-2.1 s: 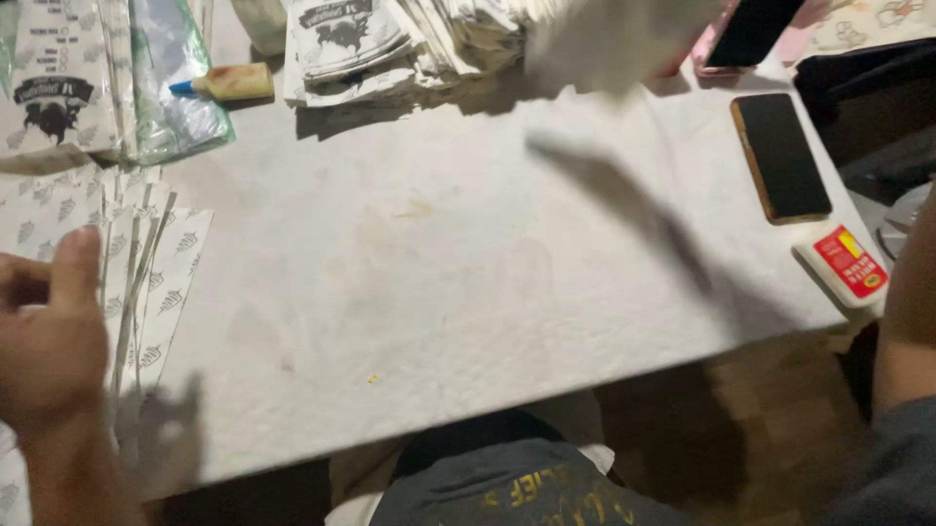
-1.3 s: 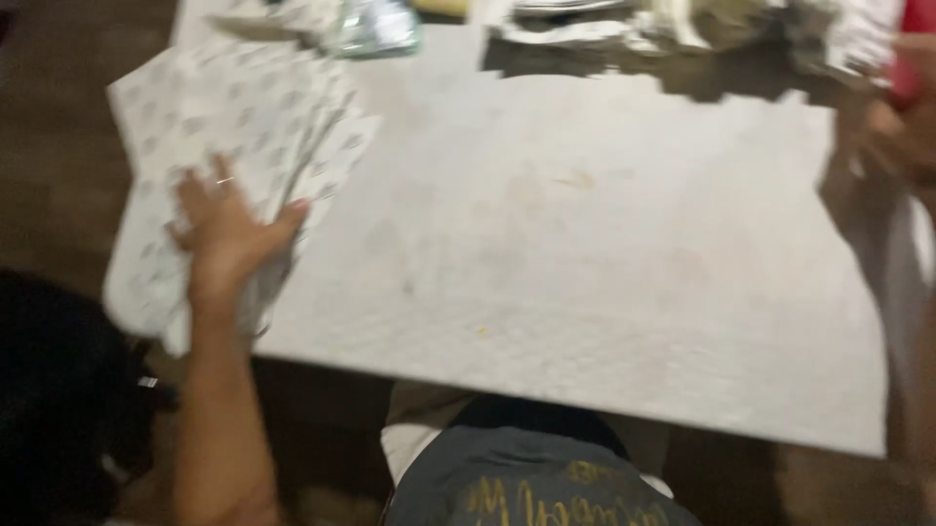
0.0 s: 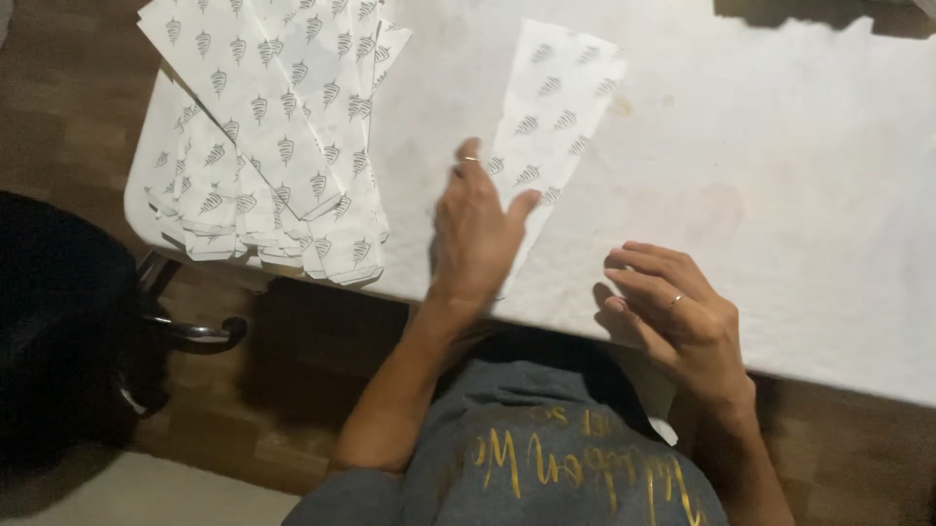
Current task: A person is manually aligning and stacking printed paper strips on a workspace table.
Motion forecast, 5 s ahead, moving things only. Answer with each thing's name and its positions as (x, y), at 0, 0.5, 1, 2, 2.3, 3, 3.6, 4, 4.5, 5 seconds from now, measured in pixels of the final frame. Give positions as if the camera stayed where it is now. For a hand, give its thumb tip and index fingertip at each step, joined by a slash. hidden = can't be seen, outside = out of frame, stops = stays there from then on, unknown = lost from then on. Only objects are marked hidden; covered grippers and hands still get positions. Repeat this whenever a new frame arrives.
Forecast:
tapered printed paper strip: (544, 146) (541, 158) (590, 173) (721, 166) (721, 164) (719, 169) (724, 177) (727, 202) stops
left hand: (541, 198)/(476, 146) (517, 239)/(468, 193) (594, 256)/(564, 190) (642, 328)/(631, 321) (638, 317)/(623, 320) (638, 328)/(621, 330) (621, 320)/(623, 322) (620, 324)/(633, 306) (625, 328)/(646, 295) (634, 357)/(643, 292)
right hand: (609, 301)/(608, 279) (586, 295)/(593, 294) (586, 321)/(603, 307) (657, 331)/(656, 329) (653, 319)/(660, 326) (651, 332)/(659, 334) (658, 330)/(674, 339) (660, 342)/(680, 328) (641, 325)/(681, 304) (639, 248)/(723, 200)

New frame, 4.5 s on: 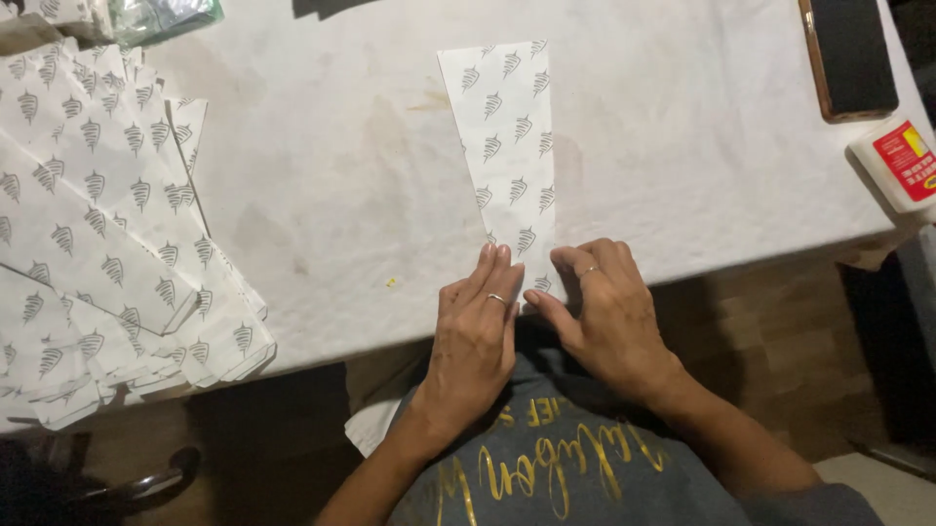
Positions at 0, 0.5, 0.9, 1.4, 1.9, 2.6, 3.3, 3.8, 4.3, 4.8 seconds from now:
tapered printed paper strip: (510, 172) (509, 169) (499, 158) (511, 160) (505, 152) (773, 112) stops
small stack of printed paper strips: hidden hidden hidden hidden hidden hidden (196, 232) (451, 180) (467, 177) (456, 166)
left hand: (518, 301)/(522, 264) (543, 322)/(519, 263) (532, 295)/(528, 278) (546, 302)/(548, 280) (570, 306)/(550, 277) (228, 272)/(126, 292) (289, 272)/(222, 250) (481, 282)/(450, 233) (486, 286)/(451, 240) (477, 289)/(444, 241)
right hand: (533, 293)/(558, 258) (506, 223)/(554, 152) (488, 223)/(534, 144) (528, 243)/(547, 193) (531, 221)/(548, 165) (796, 159)/(824, 136) (727, 164)/(731, 158) (477, 252)/(483, 206) (461, 249)/(484, 208) (453, 259)/(482, 180)

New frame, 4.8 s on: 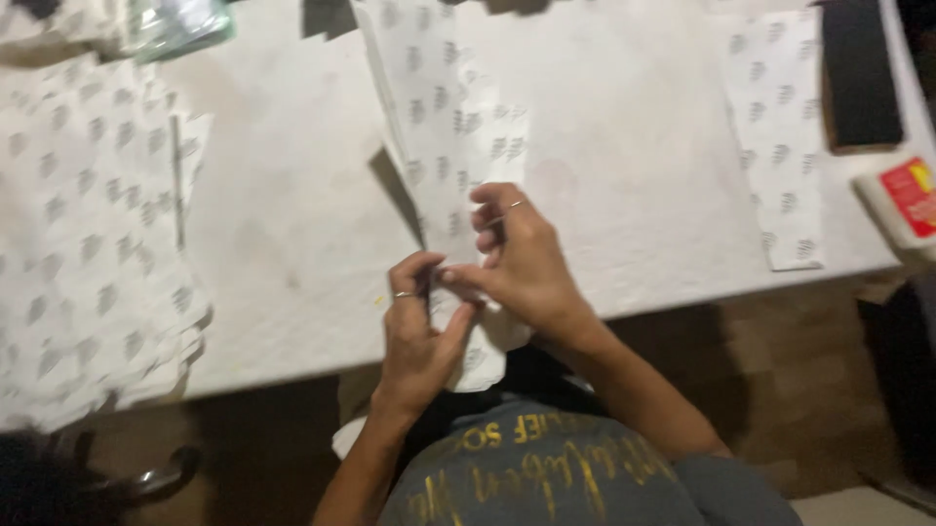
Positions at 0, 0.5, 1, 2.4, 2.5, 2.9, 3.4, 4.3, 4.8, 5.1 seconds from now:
small stack of printed paper strips: (453, 183) (448, 196) (448, 214) (369, 197) stops
tapered printed paper strip: hidden hidden (430, 152) (522, 192) (522, 195) (537, 184) (545, 182) stops
left hand: (467, 307)/(435, 258) (472, 305)/(440, 267) (473, 308)/(437, 265) (567, 335)/(560, 318) (579, 332)/(582, 317) (583, 321)/(582, 318) (570, 316)/(567, 316) (562, 312)/(561, 309) stops
right hand: (442, 276)/(475, 198) (439, 276)/(465, 183) (432, 278)/(449, 191) (630, 293)/(628, 262) (621, 314)/(621, 279) (630, 334)/(606, 312) (616, 314)/(598, 314) (600, 305)/(606, 299) (590, 298)/(607, 296) (584, 296)/(607, 285)

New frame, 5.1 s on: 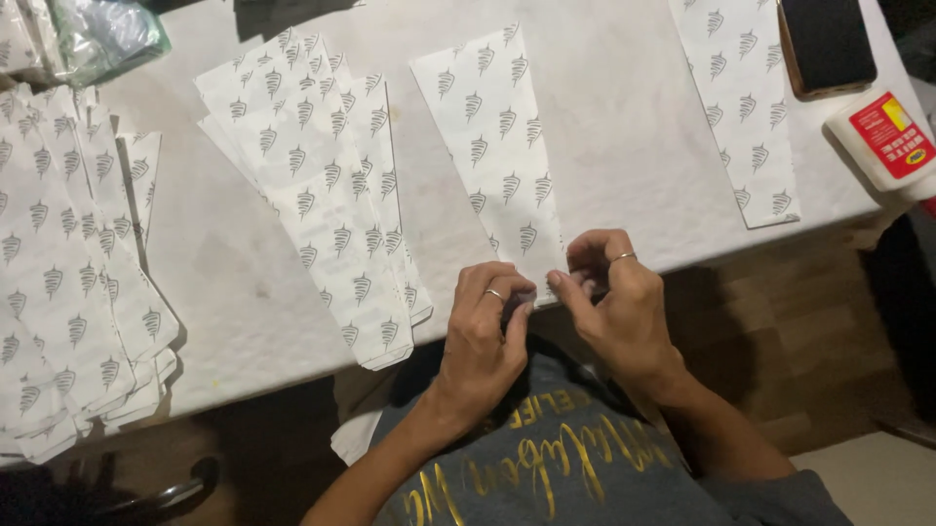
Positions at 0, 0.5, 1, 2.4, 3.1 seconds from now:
tapered printed paper strip: (500, 168) (665, 122) stops
tapered printed paper strip: hidden hidden hidden (509, 168) (490, 173)
left hand: (529, 302)/(531, 289) (374, 273)/(304, 249) (365, 287)/(304, 256) (514, 268)/(491, 248) (554, 264)/(554, 224)
right hand: (551, 275)/(574, 262) (711, 214)/(726, 204) (724, 217)/(739, 209) (562, 225)/(560, 201) (554, 227)/(557, 204)

